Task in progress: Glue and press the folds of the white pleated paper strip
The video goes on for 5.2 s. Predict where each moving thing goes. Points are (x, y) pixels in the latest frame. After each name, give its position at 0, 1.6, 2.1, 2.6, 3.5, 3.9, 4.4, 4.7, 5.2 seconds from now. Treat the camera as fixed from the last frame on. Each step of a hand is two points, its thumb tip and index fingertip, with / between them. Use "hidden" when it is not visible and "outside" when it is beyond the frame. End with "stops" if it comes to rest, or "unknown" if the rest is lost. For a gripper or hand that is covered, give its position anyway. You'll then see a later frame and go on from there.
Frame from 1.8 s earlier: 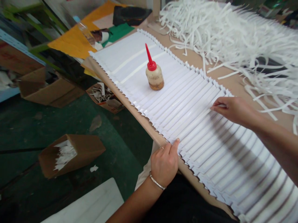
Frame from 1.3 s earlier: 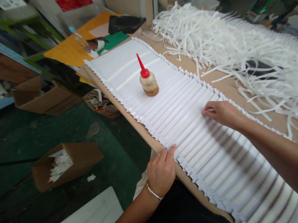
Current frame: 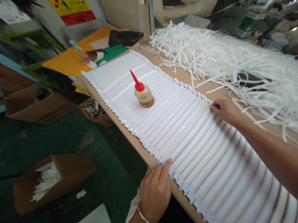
white paper strip: (193, 129) (226, 153) hidden hidden hidden hidden hidden hidden hidden
white paper strip: hidden hidden (269, 195) (239, 193) (179, 153) (180, 150) (186, 142) (186, 134) (187, 133)
left hand: (165, 173)/(171, 160) (194, 199)/(196, 191) (228, 200)/(220, 207) (196, 199)/(197, 206) (159, 171)/(163, 165) (165, 172)/(170, 159) (165, 170)/(168, 156) (163, 170)/(167, 156) (163, 169)/(167, 156)

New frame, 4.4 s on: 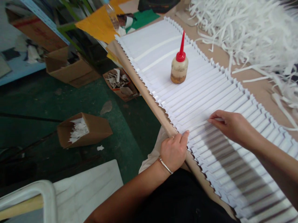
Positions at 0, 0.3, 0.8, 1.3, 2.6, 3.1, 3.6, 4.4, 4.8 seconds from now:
white paper strip: (214, 120) (215, 115) (215, 114) (219, 108) (215, 110) hidden hidden hidden hidden
white paper strip: hidden hidden hidden hidden (281, 102) (241, 155) (235, 151) (203, 123) (204, 121)
left hand: (183, 142)/(188, 132) (182, 141)/(187, 131) (182, 140)/(187, 131) (180, 139)/(187, 131) (180, 140)/(185, 130) (241, 165)/(253, 153) (205, 155)/(201, 160) (176, 135)/(179, 133) (181, 137)/(186, 129)
right hand: (210, 121)/(211, 122) (223, 110)/(225, 112) (222, 109)/(224, 110) (243, 94)/(243, 96) (281, 105)/(277, 108) (249, 162)/(246, 164) (245, 151)/(237, 145) (194, 124)/(195, 125) (195, 122)/(196, 124)

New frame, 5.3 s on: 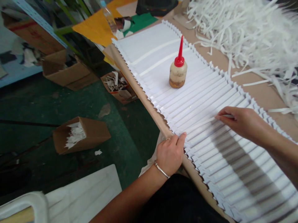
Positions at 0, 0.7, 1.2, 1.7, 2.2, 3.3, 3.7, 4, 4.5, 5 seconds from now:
white paper strip: (210, 120) (212, 115) (213, 111) (211, 110) (213, 110) hidden hidden hidden hidden hidden
white paper strip: hidden hidden hidden hidden hidden (251, 163) (230, 148) (220, 149) (198, 126) (197, 122)
left hand: (180, 143)/(185, 134) (179, 142)/(184, 134) (179, 141)/(185, 133) (178, 141)/(185, 133) (178, 140)/(185, 133) (202, 161)/(205, 166) (192, 154)/(192, 160) (193, 148)/(192, 154) (174, 141)/(176, 141) (179, 141)/(183, 131)
right hand: (217, 118)/(218, 119) (220, 109)/(222, 111) (240, 96)/(240, 98) (238, 94)/(239, 97) (242, 94)/(240, 95) unknown

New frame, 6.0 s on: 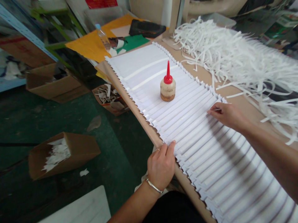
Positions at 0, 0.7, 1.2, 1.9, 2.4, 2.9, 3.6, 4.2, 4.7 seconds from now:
white paper strip: hidden hidden hidden hidden (267, 129) (232, 186) (187, 135) (186, 129) (192, 121)
left hand: (169, 152)/(175, 142) (169, 152)/(175, 142) (168, 151)/(175, 142) (170, 151)/(175, 141) (187, 160)/(188, 159) unknown
right hand: (208, 112)/(211, 114) (218, 103)/(221, 106) (219, 102)/(220, 104) (256, 114)/(248, 109) (249, 134)/(244, 131) (213, 174)/(203, 166) (180, 134)/(183, 136) (181, 130)/(183, 133) (207, 112)/(209, 114)

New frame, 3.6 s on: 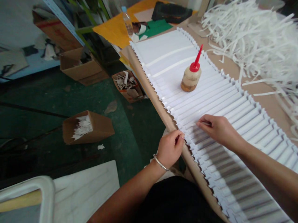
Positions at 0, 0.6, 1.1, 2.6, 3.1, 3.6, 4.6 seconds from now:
white paper strip: (208, 123) (207, 118) (215, 111) (217, 103) (221, 104) (217, 108) hidden
left hand: (183, 136)/(185, 140) (184, 136)/(189, 127) (182, 134)/(188, 126) (181, 132)/(188, 125) (181, 132)/(188, 124) (184, 134)/(190, 128) (190, 135)/(191, 139)
right hand: (197, 124)/(199, 127) (198, 121)/(199, 124) (228, 107)/(230, 109) (240, 93)/(241, 97) (252, 92)/(251, 93) unknown

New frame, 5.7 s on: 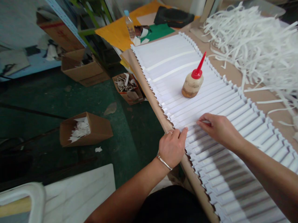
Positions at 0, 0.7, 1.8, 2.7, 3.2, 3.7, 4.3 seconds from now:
white paper strip: (207, 120) (211, 115) (213, 112) (214, 110) hidden hidden hidden
right hand: (200, 123)/(201, 124) (218, 112)/(221, 114) (239, 100)/(241, 102) (243, 97)/(241, 96) outside outside outside

